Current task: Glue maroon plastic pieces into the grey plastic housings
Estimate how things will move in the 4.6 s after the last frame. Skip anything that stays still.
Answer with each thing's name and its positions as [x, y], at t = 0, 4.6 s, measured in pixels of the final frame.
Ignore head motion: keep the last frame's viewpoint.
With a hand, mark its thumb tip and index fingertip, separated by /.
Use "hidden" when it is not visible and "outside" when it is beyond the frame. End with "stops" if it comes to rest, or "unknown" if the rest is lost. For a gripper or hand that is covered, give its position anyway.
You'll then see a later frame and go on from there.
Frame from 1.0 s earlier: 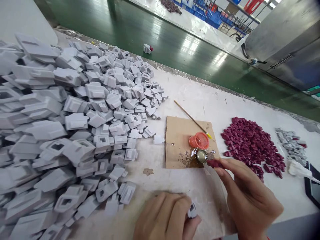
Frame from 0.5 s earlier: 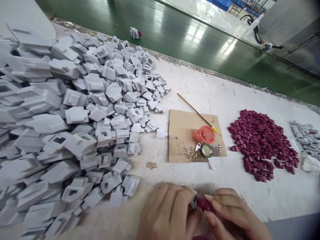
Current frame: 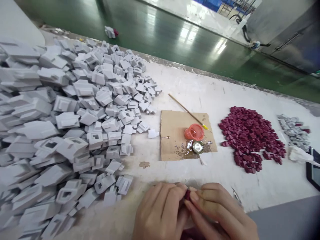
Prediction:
grey plastic housing: [183, 196] [93, 33]
grey plastic housing: [125, 184] [178, 197]
left hand: [183, 197]/[187, 194] [180, 196]/[177, 195]

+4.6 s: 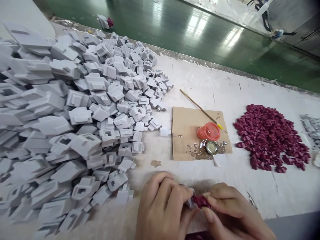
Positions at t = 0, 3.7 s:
grey plastic housing: [190, 199] [144, 22]
grey plastic housing: [122, 197] [190, 193]

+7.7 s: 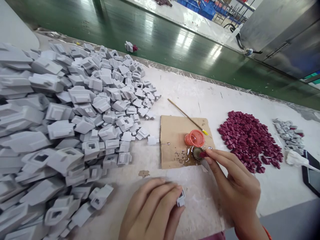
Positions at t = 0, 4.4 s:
grey plastic housing: [181, 198] [143, 48]
maroon plastic piece: [203, 154] [148, 51]
left hand: [173, 201]/[181, 192] [188, 218]/[184, 202]

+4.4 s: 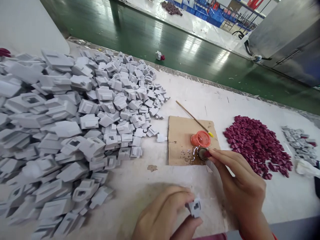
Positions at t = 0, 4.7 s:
grey plastic housing: [195, 207] [143, 48]
maroon plastic piece: [207, 154] [148, 50]
right hand: [214, 158]/[209, 153] [220, 165]/[222, 159]

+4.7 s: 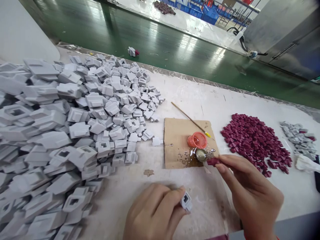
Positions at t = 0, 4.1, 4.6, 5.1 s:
maroon plastic piece: [213, 161] [156, 46] stops
maroon plastic piece: hidden [219, 160] [206, 155] [205, 155]
right hand: [217, 166]/[218, 161] [224, 166]/[221, 160] [210, 160]/[207, 155] [211, 161]/[207, 156]

